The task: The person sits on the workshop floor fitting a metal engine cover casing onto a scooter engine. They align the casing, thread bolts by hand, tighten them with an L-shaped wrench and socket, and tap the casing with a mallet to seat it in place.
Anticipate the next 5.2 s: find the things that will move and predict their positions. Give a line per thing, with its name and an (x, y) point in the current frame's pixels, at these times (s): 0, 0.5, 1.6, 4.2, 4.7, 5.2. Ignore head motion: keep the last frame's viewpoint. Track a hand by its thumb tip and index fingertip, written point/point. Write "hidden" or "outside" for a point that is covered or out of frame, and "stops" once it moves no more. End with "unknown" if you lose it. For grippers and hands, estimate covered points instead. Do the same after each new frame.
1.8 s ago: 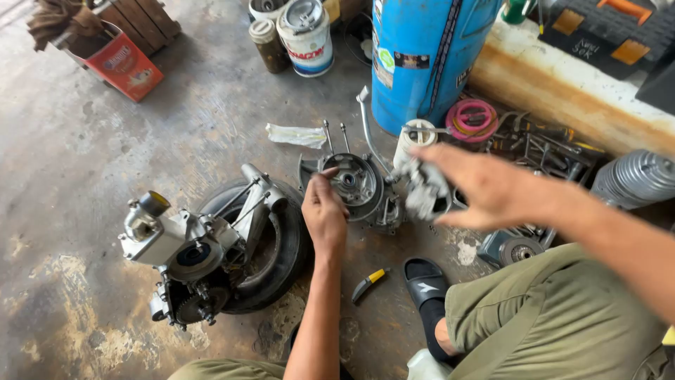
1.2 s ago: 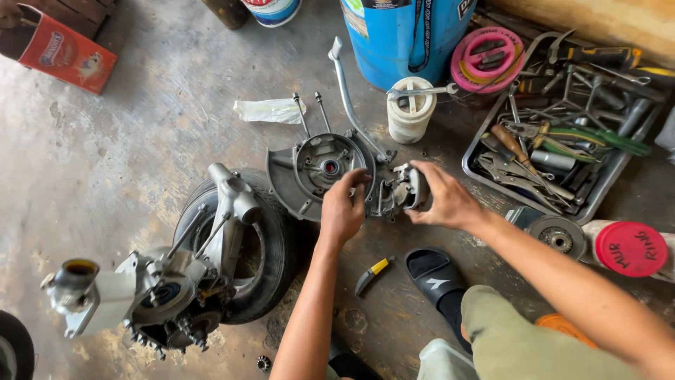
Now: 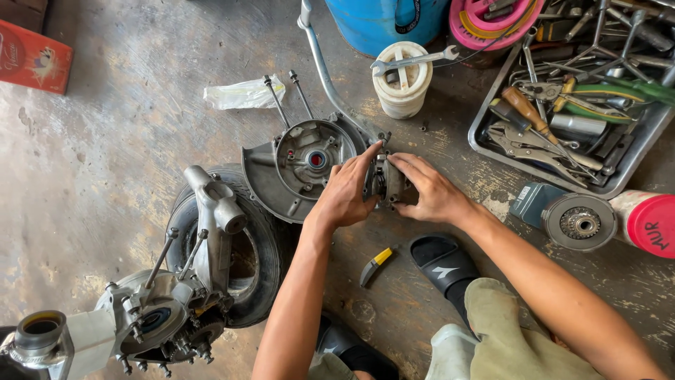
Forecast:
small dark nut: (424, 128) (424, 128) (424, 128) hidden (398, 161) (383, 171)
left hand: (374, 202)/(376, 142) (377, 204)/(380, 144) (366, 218)/(352, 158) (354, 173)/(356, 149) (361, 171)/(365, 150) (358, 174)/(362, 157)
right hand: (399, 206)/(390, 157) (399, 208)/(391, 163) (396, 211)/(391, 157) (421, 145)/(425, 136) (403, 169)/(404, 162) (389, 176)/(387, 168)

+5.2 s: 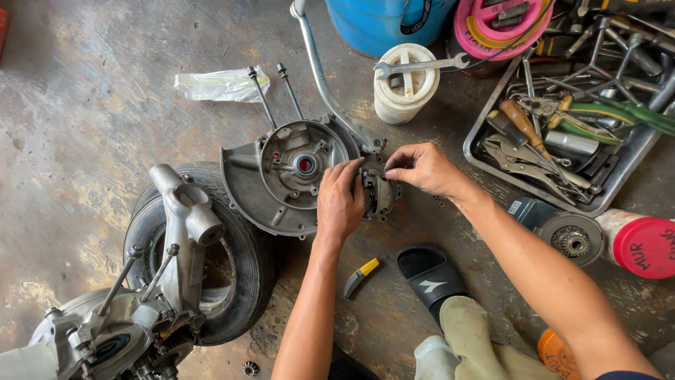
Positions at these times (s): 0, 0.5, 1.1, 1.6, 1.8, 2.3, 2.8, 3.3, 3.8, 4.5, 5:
right hand: (389, 177)/(386, 169) (389, 176)/(382, 168) (390, 178)/(384, 171) (388, 176)/(386, 170) (391, 173)/(389, 170) (410, 166)/(391, 162) (401, 170)/(391, 164) (394, 175)/(385, 171) (392, 174)/(389, 170) (408, 177)/(388, 169) (410, 177)/(390, 171)

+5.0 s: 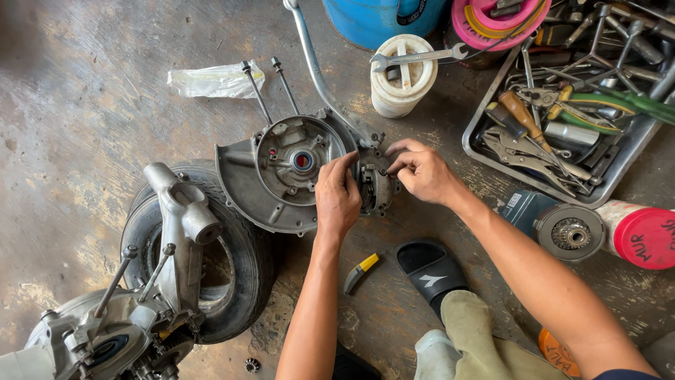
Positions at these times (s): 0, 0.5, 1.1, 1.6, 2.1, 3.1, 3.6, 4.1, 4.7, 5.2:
grey engine casing half with kick-start lever: (297, 172) (297, 173) (305, 174) (312, 186) (288, 208) outside outside outside outside outside
small silver gear selector housing: (377, 187) (377, 187) (377, 187) (386, 206) (385, 231) outside outside outside outside outside
small dark nut: (384, 172) hidden hidden hidden hidden hidden hidden outside outside outside
left hand: (347, 171)/(357, 152) (380, 194)/(374, 153) (335, 223)/(320, 233) (333, 213)/(322, 207) (314, 254)/(300, 235) outside outside outside outside outside
right hand: (407, 173)/(386, 167) (406, 174)/(385, 163) (374, 168)/(392, 135) (375, 156)/(376, 134) (370, 171)/(372, 144) outside outside outside outside outside

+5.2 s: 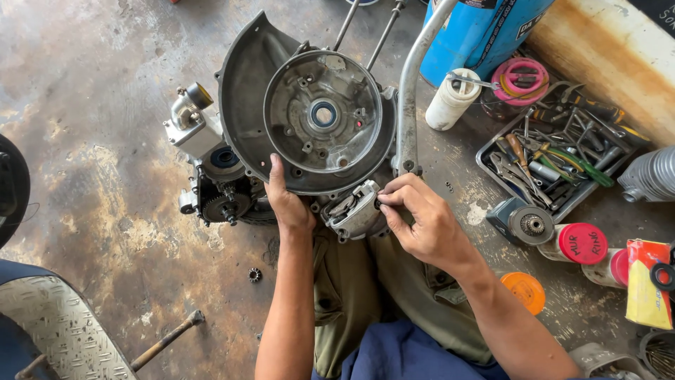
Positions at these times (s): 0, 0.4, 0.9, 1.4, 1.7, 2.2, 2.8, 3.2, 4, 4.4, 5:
grey engine casing half with kick-start lever: (314, 120) (314, 121) (313, 117) (315, 122) (312, 118) (315, 121) (313, 121) (315, 118) (315, 113) (304, 115) (326, 143)
small silver gear selector housing: (354, 211) (354, 212) (355, 209) (355, 212) (354, 207) (356, 211) (355, 212) (360, 209) (367, 206) (353, 201) (376, 217)
left hand: (273, 155)/(274, 142) (274, 155)/(274, 143) (271, 154)/(274, 142) (271, 155)/(277, 142) (270, 154)/(275, 143) (272, 158)/(275, 145) (273, 156)/(272, 143) (270, 156)/(276, 144) (270, 146)/(271, 146) (273, 144)/(256, 133) (339, 176)/(288, 138)
right hand: (382, 205)/(382, 203) (380, 202)/(387, 205) (384, 202)/(386, 206) (384, 214)/(382, 207) (374, 231)/(377, 231) (355, 229)/(379, 202) (355, 232)/(381, 199) (357, 230)/(379, 194) (374, 226)/(388, 191) (374, 218)/(380, 182) (398, 210)/(393, 194)

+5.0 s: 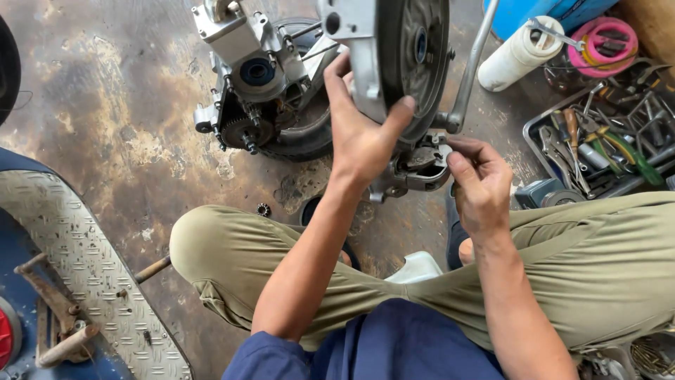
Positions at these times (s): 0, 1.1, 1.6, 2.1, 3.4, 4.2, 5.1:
grey engine casing half with kick-start lever: (399, 63) (412, 53) (421, 68) (444, 82) (417, 85) (402, 63) (357, 78)
small silver gear selector housing: (424, 166) (428, 159) (431, 167) (439, 184) (426, 173) (431, 155) (382, 186)
silver open-ended wrench: (557, 35) (557, 35) (557, 35) (557, 35) (545, 51) (551, 25) (472, 198)
left hand: (406, 108)/(352, 50) (412, 111)/(370, 57) (418, 113)/(386, 65) (445, 143)/(413, 95) (419, 137)/(384, 100) (382, 113)/(362, 72) (316, 130)/(317, 100)
right hand: (453, 162)/(449, 144) (448, 166)/(447, 154) (458, 170)/(459, 159) (464, 152)/(457, 144) (530, 63)/(527, 67) (571, 32)/(570, 24) (479, 203)/(479, 202)

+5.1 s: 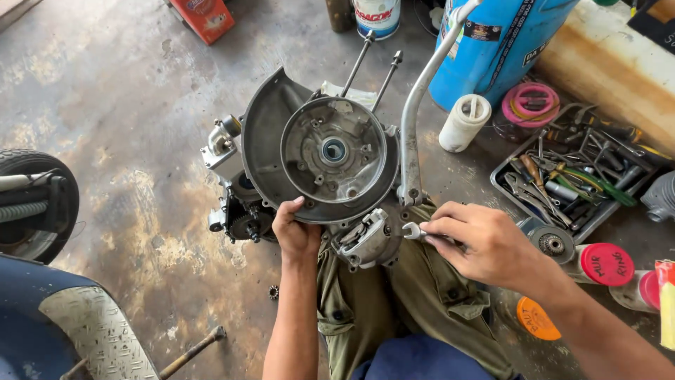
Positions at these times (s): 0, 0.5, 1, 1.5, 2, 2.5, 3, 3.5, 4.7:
grey engine casing half with kick-start lever: (325, 155) (345, 145) (344, 140) (343, 140) (344, 138) (337, 136) (352, 133) (367, 137) (361, 179)
small silver gear selector housing: (365, 239) (360, 240) (359, 236) (357, 236) (358, 234) (355, 235) (366, 235) (369, 241) (385, 267)
silver open-ended wrench: (424, 232) (398, 241) (396, 240) (399, 243) (395, 237) (418, 233) (470, 214) (483, 240) (509, 226)
left hand: (298, 202)/(297, 178) (302, 180)/(296, 164) (301, 175)/(295, 165) (300, 175)/(292, 167) (299, 177)/(293, 172) (294, 175)/(296, 164) (310, 170)/(309, 163) (320, 170)/(315, 158) (308, 190)/(280, 173)
right hand: (429, 235)/(428, 234) (407, 241)/(405, 243) (401, 246)/(397, 244) (405, 245)/(401, 240) (398, 242)/(395, 245) (415, 236)/(417, 231) (470, 222)/(471, 217) (469, 227)/(469, 220) (413, 199)/(417, 180)

